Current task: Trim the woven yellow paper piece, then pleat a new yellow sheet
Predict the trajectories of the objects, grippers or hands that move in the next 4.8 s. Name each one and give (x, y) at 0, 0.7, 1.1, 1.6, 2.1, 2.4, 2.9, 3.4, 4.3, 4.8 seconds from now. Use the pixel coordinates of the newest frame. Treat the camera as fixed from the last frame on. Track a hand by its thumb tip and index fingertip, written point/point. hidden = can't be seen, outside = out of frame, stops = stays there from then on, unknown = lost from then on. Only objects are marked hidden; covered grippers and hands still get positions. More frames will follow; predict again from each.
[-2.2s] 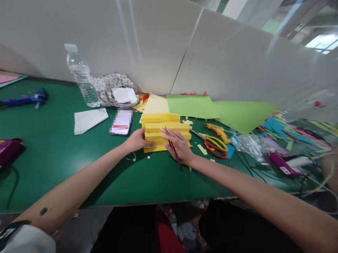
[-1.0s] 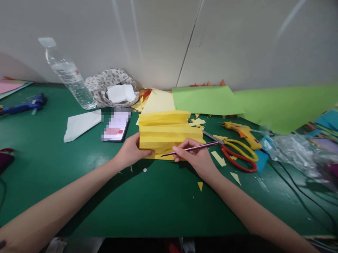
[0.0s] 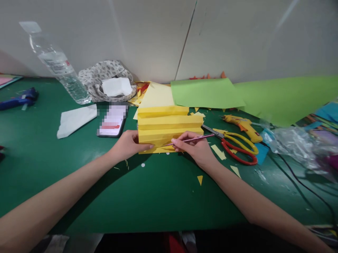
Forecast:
pink craft knife: (187, 141) (189, 140) (184, 144) stops
right hand: (173, 141)/(177, 142) (174, 141)/(178, 143) (171, 145)/(171, 146) (170, 147)/(169, 147) stops

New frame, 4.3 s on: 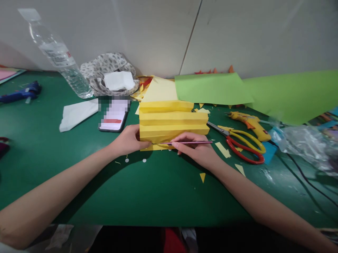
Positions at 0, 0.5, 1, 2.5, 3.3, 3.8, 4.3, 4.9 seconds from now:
pink craft knife: (186, 143) (186, 143) (186, 145) (198, 144) (194, 144) (192, 143) (196, 142) (195, 140)
left hand: (151, 144)/(153, 133) (151, 144)/(153, 133) (154, 141)/(154, 131) (154, 142)/(154, 129) (153, 144)/(152, 139) (153, 145)/(152, 140) (153, 143)/(150, 141) (161, 161)/(162, 153)
right hand: (174, 144)/(172, 144) (173, 144)/(172, 144) (173, 145)/(173, 146) (180, 144)/(182, 145) (179, 144)/(179, 144) (179, 144)/(179, 144) (182, 142)/(183, 143) (181, 141)/(182, 141)

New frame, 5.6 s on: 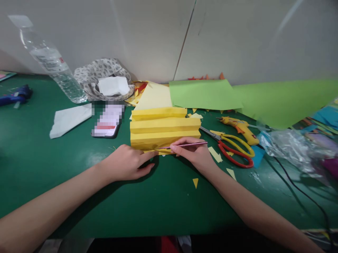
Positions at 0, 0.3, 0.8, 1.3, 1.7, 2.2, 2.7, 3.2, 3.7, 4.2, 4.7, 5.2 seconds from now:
right hand: (171, 148)/(171, 147) (171, 147)/(172, 147) (173, 146)/(175, 146) (175, 146)/(178, 146) (177, 144)/(180, 145) (175, 145)/(177, 145) (176, 145)/(179, 146) (177, 145)/(180, 145) (174, 146)/(177, 146) (172, 149)/(172, 147) (171, 148)/(172, 147) (176, 145)/(179, 146)

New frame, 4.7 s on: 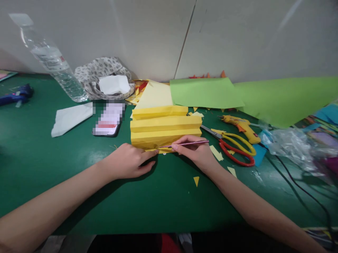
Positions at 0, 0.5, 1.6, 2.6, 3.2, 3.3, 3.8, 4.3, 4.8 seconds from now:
pleated yellow paper sheet: (165, 129) (165, 129) (164, 129) (158, 127) (156, 126) (155, 125) (147, 122) (147, 120) (151, 129)
pink craft knife: (184, 144) (188, 143) (193, 142) (196, 144) (195, 145) (197, 145) (199, 143) (196, 141) (204, 141)
left hand: (152, 162)/(157, 153) (152, 162)/(157, 152) (152, 162)/(156, 152) (146, 144)/(142, 143) (142, 141)/(136, 145) (142, 141)/(135, 145) (141, 140)/(133, 145) (143, 141)/(135, 146) (150, 158)/(149, 158)
right hand: (172, 146)/(173, 146) (177, 144)/(180, 144) (180, 142)/(183, 143) (186, 142)/(189, 145) (183, 146)/(185, 148) (185, 145)/(187, 148) (186, 141)/(187, 143) (184, 141)/(185, 141) (193, 139)/(194, 140)

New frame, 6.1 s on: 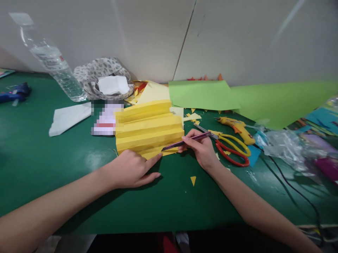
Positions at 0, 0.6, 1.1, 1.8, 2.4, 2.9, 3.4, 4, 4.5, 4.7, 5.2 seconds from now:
pleated yellow paper sheet: (149, 131) (156, 130) stops
pink craft knife: (186, 141) (179, 145) (182, 142) (179, 144) (181, 143) (185, 142) (183, 143) (181, 144) (181, 144) (182, 143) (185, 142)
left hand: (157, 175)/(160, 155) (164, 177)/(166, 157) (161, 172)/(163, 154) (155, 169)/(158, 158) (156, 176)/(166, 165) stops
right hand: (182, 137)/(187, 141) (175, 142)/(179, 143) (177, 142)/(180, 142) (176, 143)/(178, 144) (177, 142)/(180, 143) (181, 141)/(184, 142) (177, 144)/(180, 144) (177, 143)/(179, 144) (176, 144)/(178, 144) (177, 143)/(180, 144) (180, 142)/(183, 142)

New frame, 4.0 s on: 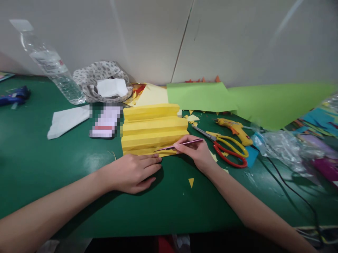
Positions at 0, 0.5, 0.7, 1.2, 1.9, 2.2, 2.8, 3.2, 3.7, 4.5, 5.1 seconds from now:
pink craft knife: (178, 145) (179, 145) (179, 145) (183, 144) (187, 142) (190, 142) (201, 137) (192, 142) (186, 144) (185, 150) (165, 150)
left hand: (153, 178)/(163, 168) (154, 178)/(162, 168) (153, 178)/(162, 168) (153, 178)/(162, 168) (153, 178)/(162, 168) (153, 177)/(162, 168) (151, 167)/(154, 164) (151, 164)/(152, 163) (149, 161)/(154, 158) (150, 148)/(153, 146) (149, 146)/(152, 142)
right hand: (174, 145)/(177, 145) (174, 145)/(176, 146) (175, 145)/(177, 145) (178, 144)/(180, 144) (182, 140)/(186, 142) (185, 141)/(189, 141) (198, 133)/(200, 135) (188, 139)/(191, 140) (180, 144)/(182, 145) (175, 157)/(166, 154) (159, 167)/(160, 162)

